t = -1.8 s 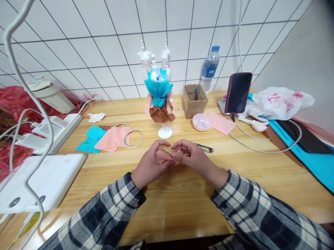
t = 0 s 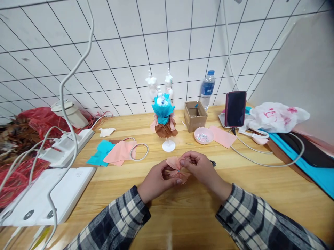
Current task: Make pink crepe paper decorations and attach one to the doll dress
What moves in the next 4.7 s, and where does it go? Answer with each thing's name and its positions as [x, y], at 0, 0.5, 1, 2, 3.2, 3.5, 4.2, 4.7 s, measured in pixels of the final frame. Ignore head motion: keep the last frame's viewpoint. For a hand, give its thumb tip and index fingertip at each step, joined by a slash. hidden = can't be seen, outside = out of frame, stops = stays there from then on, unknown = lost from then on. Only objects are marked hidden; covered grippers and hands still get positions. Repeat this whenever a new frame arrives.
thin white tape roll: [139, 152] [140, 152] [156, 150] [172, 165] [163, 169] [165, 166] [168, 169] [150, 155]
left hand: [185, 180]/[182, 168] [139, 161]/[139, 158] [153, 162]/[153, 160] [171, 181]/[174, 182] [173, 180]/[172, 180] [171, 177]/[171, 181] [160, 167]/[158, 181] [158, 162]/[157, 163]
right hand: [179, 162]/[181, 162] [181, 162]/[181, 162] [188, 157]/[184, 152] [175, 177]/[176, 162] [175, 174]/[172, 168] [178, 171]/[178, 174] [180, 180]/[177, 185] [181, 163]/[182, 167]

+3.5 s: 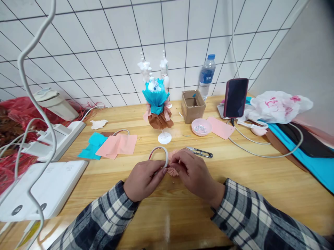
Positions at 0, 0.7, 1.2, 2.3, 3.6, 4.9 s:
pleated pink crepe paper bow: [173, 165] [173, 165] [173, 165] [173, 163] [172, 162] [168, 161]
thin white tape roll: [158, 160] [162, 163] [144, 148] stops
left hand: [166, 170]/[166, 174] [153, 160]/[151, 174] [153, 155]/[151, 155] [173, 157]/[173, 159] [173, 156]/[175, 159] [173, 153]/[175, 154]
right hand: [172, 164]/[172, 167] [174, 174]/[171, 179] [176, 156]/[177, 160] [175, 155]/[175, 156] [175, 154]/[175, 157] [201, 97]/[198, 92]

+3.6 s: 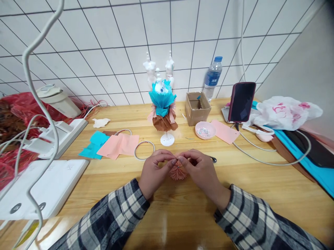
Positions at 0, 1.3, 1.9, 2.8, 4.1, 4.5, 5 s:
pleated pink crepe paper bow: [178, 167] [176, 167] [175, 166] [178, 168] [179, 166] [178, 167] [176, 153]
left hand: [177, 160]/[179, 163] [177, 157]/[178, 158] [173, 154]/[176, 154] [179, 159]/[181, 160] [177, 162]/[179, 152] [171, 159]/[169, 161] [176, 160]/[173, 160]
right hand: [179, 158]/[178, 160] [207, 100]/[204, 95] [205, 113]/[201, 107] [182, 156]/[182, 158] [188, 149]/[184, 152] [186, 158]/[182, 136] [189, 149]/[196, 130]

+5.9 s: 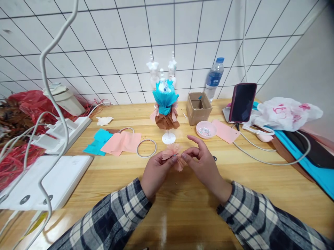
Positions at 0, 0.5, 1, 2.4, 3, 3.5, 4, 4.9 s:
pleated pink crepe paper bow: [176, 156] [182, 164] [177, 161] [177, 163] [184, 158] [181, 165] [180, 162] [182, 161]
left hand: [180, 158]/[180, 157] [185, 166]/[188, 164] [181, 160]/[183, 158] [178, 162]/[180, 163] [183, 166]/[186, 158] [178, 167]/[184, 161] [182, 164]/[180, 166] [182, 163]/[181, 167]
right hand: [182, 155]/[187, 138] [184, 155]/[190, 134] [185, 162]/[179, 159] [192, 152]/[184, 149] [186, 155]/[186, 142] [185, 162]/[183, 155] [182, 159]/[182, 160] [180, 157]/[184, 159]

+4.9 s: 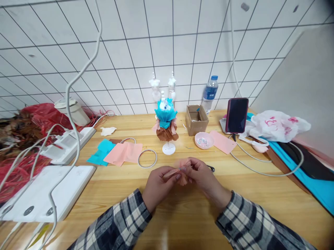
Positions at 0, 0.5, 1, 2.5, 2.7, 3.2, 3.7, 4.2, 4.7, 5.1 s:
pleated pink crepe paper bow: [181, 172] [182, 163] [178, 138] [176, 131] [176, 131] [178, 131] [176, 133] [176, 132] [178, 133] [181, 130]
doll mannequin in blue, pink and brown paper dress: [166, 124] [166, 124] [167, 127] [175, 132] [175, 132] [175, 131] [179, 133] [179, 132] [182, 135] [174, 131]
left hand: [181, 175]/[181, 178] [170, 162]/[168, 155] [176, 152]/[178, 163] [179, 164]/[184, 168] [179, 164]/[184, 167] [177, 163]/[181, 162] [176, 163]/[178, 168] [177, 162]/[177, 173] [178, 164]/[180, 170] [178, 162]/[180, 161]
right hand: [180, 169]/[183, 170] [184, 162]/[184, 163] [179, 137]/[183, 133] [183, 127]/[190, 117] [181, 129]/[178, 128] [182, 130]/[177, 128] [185, 130]/[187, 132] [190, 130]/[181, 126] [196, 130]/[181, 128] [188, 127]/[183, 127]

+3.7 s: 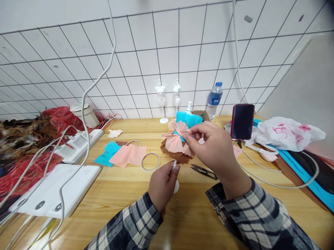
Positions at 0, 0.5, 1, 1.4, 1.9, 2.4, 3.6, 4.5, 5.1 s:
pleated pink crepe paper bow: [178, 137] [178, 136] [180, 137] [183, 135] [186, 134] [162, 128] [179, 135] [161, 128] [170, 131]
doll mannequin in blue, pink and brown paper dress: [182, 138] [182, 136] [184, 139] [177, 135] [178, 135] [152, 129] [168, 135] [160, 129] [163, 133]
left hand: [178, 167]/[180, 172] [179, 166]/[179, 177] [180, 168]/[182, 175] [180, 166]/[183, 165] [181, 167]/[184, 166] [168, 158]/[170, 152] [174, 163]/[174, 165] [165, 156]/[166, 154] [169, 159]/[173, 155]
right hand: [187, 134]/[190, 136] [191, 135]/[183, 131] [198, 135]/[183, 132] [190, 131]/[186, 131] [188, 134]/[185, 131] [169, 156]/[169, 161] [180, 150]/[183, 155] [173, 161]/[171, 159] [168, 167]/[168, 170]

